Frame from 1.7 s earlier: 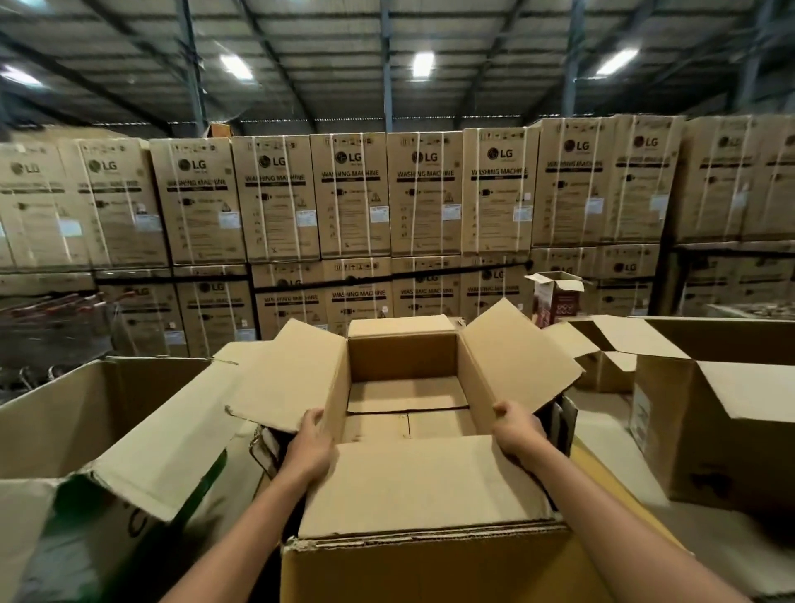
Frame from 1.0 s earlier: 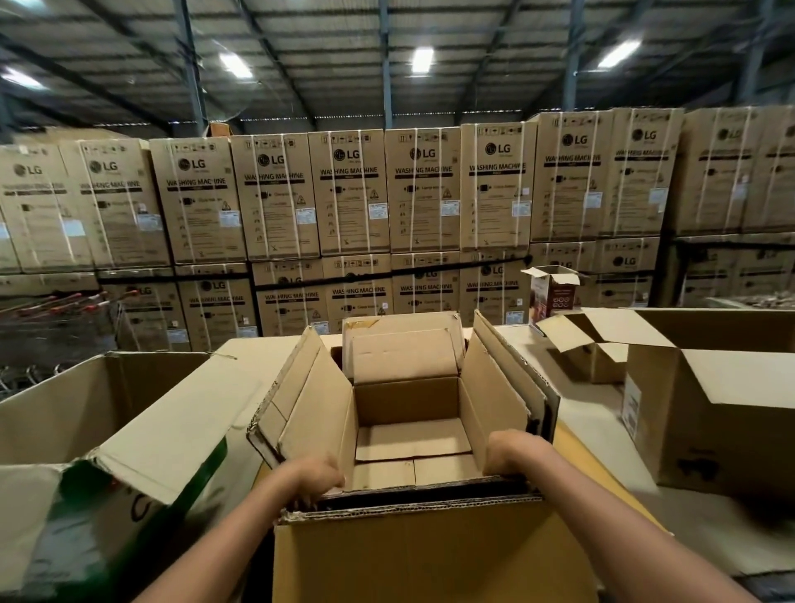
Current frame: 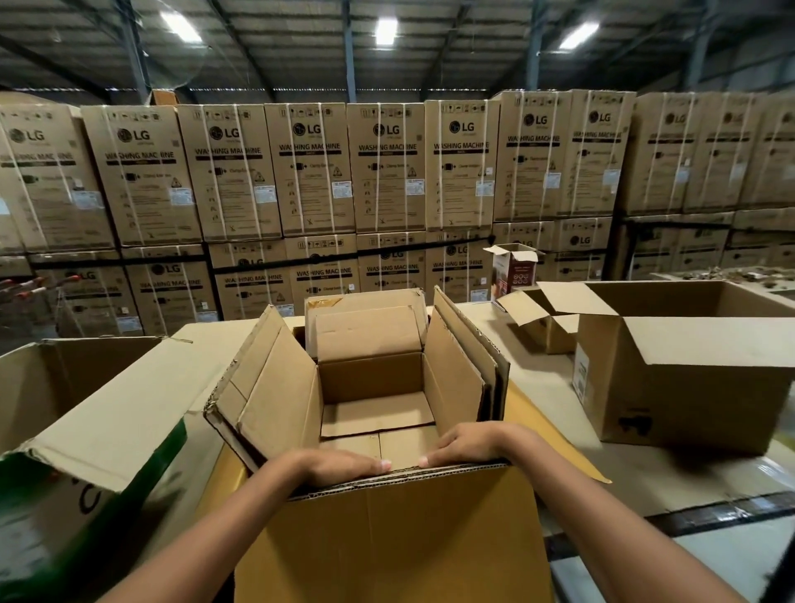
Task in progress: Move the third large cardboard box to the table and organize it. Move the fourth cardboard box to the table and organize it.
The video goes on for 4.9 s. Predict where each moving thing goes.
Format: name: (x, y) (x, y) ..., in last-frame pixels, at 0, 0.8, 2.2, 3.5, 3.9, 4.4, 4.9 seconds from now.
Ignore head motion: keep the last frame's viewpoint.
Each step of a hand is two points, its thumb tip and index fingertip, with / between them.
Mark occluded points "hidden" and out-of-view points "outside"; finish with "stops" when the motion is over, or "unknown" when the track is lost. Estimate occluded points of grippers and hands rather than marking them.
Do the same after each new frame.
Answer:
shallow brown cardboard box: (370, 395) (356, 398) (325, 411) stops
green and white printed cardboard box: (75, 441) (75, 441) (75, 441) (11, 447) (20, 449) outside outside
left hand: (389, 455)/(385, 459) (387, 452)/(389, 457) outside outside outside outside outside
right hand: (415, 458)/(429, 460) (439, 436)/(464, 476) outside (43, 413)/(91, 385) (52, 427)/(97, 410) outside/(30, 498) outside

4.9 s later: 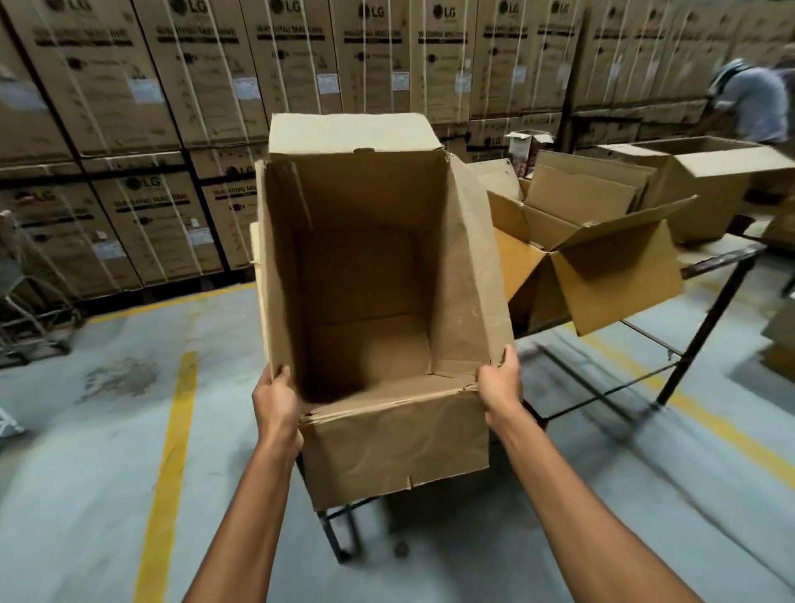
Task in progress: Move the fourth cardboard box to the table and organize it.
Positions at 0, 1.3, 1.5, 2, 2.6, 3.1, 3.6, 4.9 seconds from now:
green and white printed cardboard box: (379, 311) outside outside outside outside (724, 23) (599, 157) (605, 175)
left hand: (287, 370)/(284, 359) outside/(788, 286) (790, 234)/(776, 208) (763, 127)/(721, 91) (706, 100)/(693, 52) (611, 100)/(600, 62) (539, 166)/(522, 154) (546, 187)/(532, 188)
right hand: (484, 369)/(509, 342) outside outside outside outside (754, 75)/(779, 47) (631, 142)/(622, 130) (627, 171)/(621, 173)

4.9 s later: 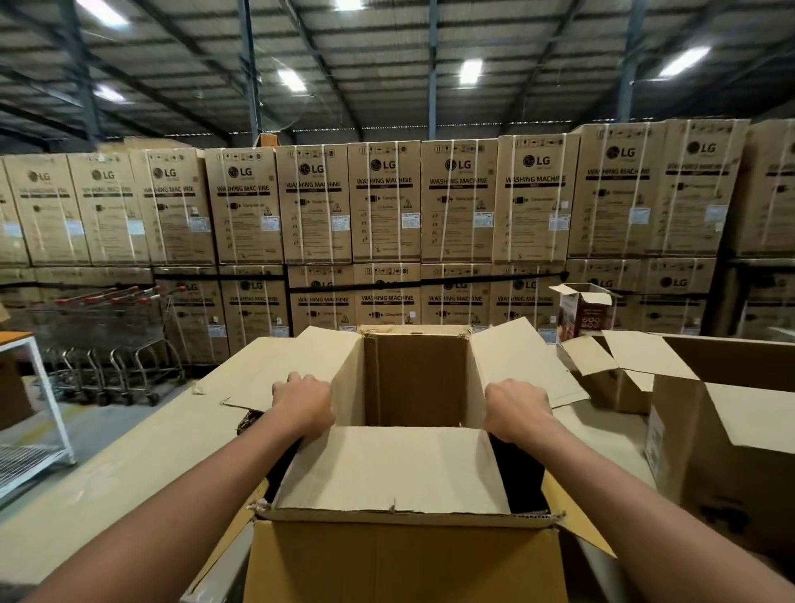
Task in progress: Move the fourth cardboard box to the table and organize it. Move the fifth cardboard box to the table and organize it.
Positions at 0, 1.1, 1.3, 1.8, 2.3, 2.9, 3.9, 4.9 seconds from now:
green and white printed cardboard box: (407, 410) (417, 383) (414, 382) (412, 397) (410, 416) (405, 414) (388, 407) (388, 407)
left hand: (324, 404)/(319, 397) (378, 331)/(377, 329) (378, 327)/(378, 318) (378, 338)/(369, 330) (357, 389)/(350, 387) (366, 416)/(362, 415) (530, 589)/(532, 515) outside
right hand: (493, 406)/(494, 406) (462, 330)/(462, 333) (466, 332)/(460, 322) (457, 350)/(469, 335) (457, 391)/(475, 387) (435, 413)/(450, 412) outside/(630, 565) outside

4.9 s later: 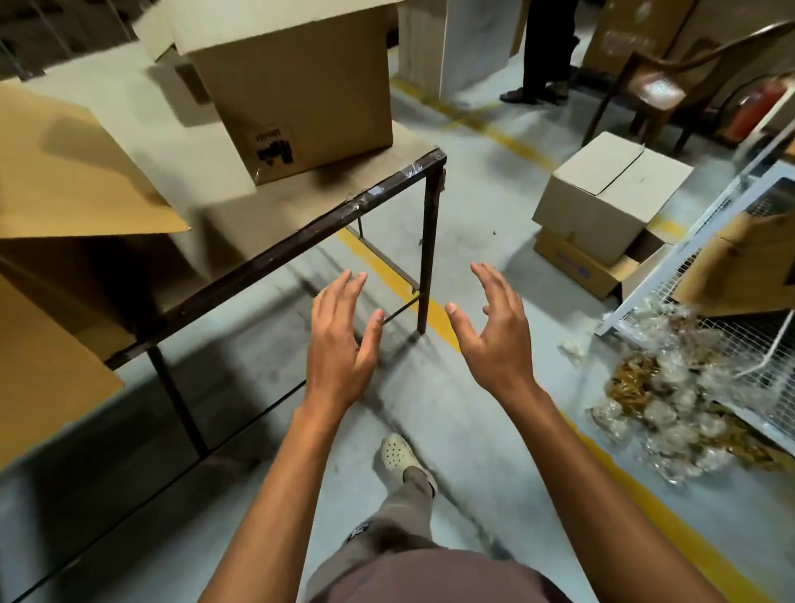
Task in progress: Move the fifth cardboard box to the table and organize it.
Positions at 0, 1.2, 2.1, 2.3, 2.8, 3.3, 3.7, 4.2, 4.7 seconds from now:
tall brown cardboard box: (298, 81) (240, 108) (269, 91) (282, 76) (313, 50) outside outside hidden hidden
left hand: (379, 307)/(363, 274) outside outside (328, 2)/(264, 21) (396, 59)/(334, 87) (421, 46)/(359, 55) outside unknown
right hand: (452, 301)/(471, 265) outside outside outside outside/(490, 9) outside outside outside outside

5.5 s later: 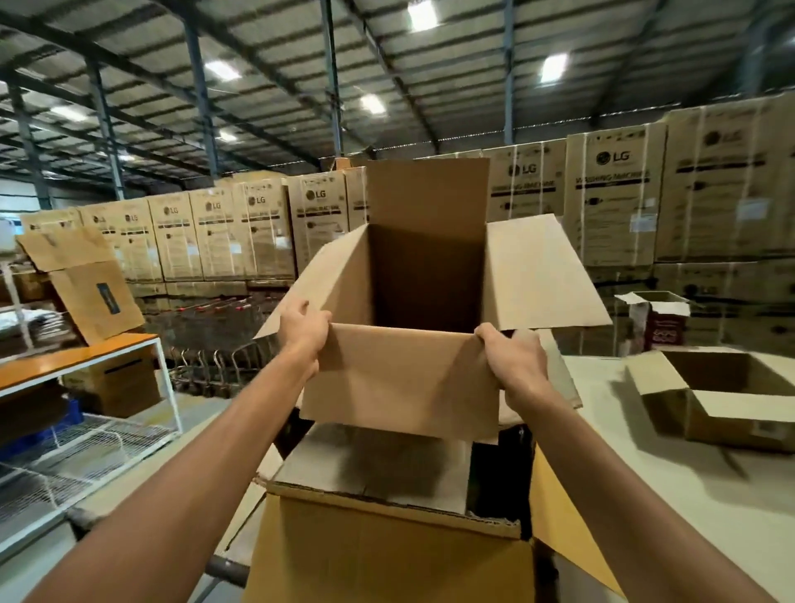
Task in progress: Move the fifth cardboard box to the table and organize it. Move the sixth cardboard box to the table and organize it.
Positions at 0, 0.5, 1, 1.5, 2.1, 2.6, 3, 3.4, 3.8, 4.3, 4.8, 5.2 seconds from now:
tall brown cardboard box: (416, 311) (419, 330) (419, 389) (426, 400) (413, 388) (414, 371) stops
left hand: (327, 310)/(310, 296) (320, 320)/(325, 316) (334, 356)/(335, 358) (377, 376)/(367, 365) (413, 415)/(417, 398) outside/(721, 557) outside outside outside outside outside outside
right hand: (481, 321)/(489, 343) (458, 330)/(467, 342) (472, 374)/(476, 384) (434, 384)/(453, 379) (432, 440)/(453, 405) outside unknown

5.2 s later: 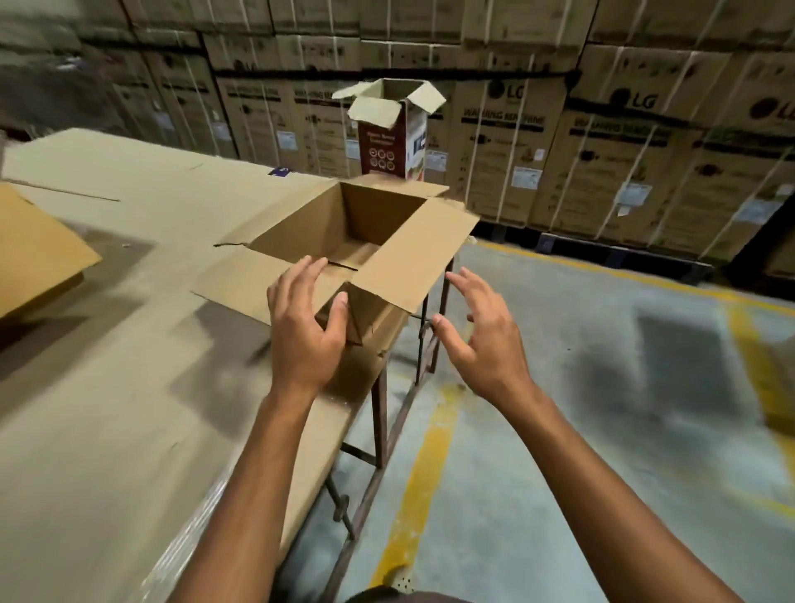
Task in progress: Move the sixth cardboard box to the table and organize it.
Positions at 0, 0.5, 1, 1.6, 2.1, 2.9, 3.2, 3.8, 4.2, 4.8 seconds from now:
small brown cardboard box: (348, 249) (349, 256) (346, 272) (344, 278) (345, 303) (180, 474) outside hidden hidden hidden
left hand: (337, 293)/(324, 263) (291, 215)/(278, 203) (306, 269)/(265, 275) (343, 289)/(299, 324) (305, 332)/(275, 360) outside unknown
right hand: (436, 315)/(449, 274) (415, 205)/(419, 191) (407, 200)/(404, 202) (395, 260)/(405, 227) (411, 255)/(404, 237) (284, 362)/(287, 368) outside unknown

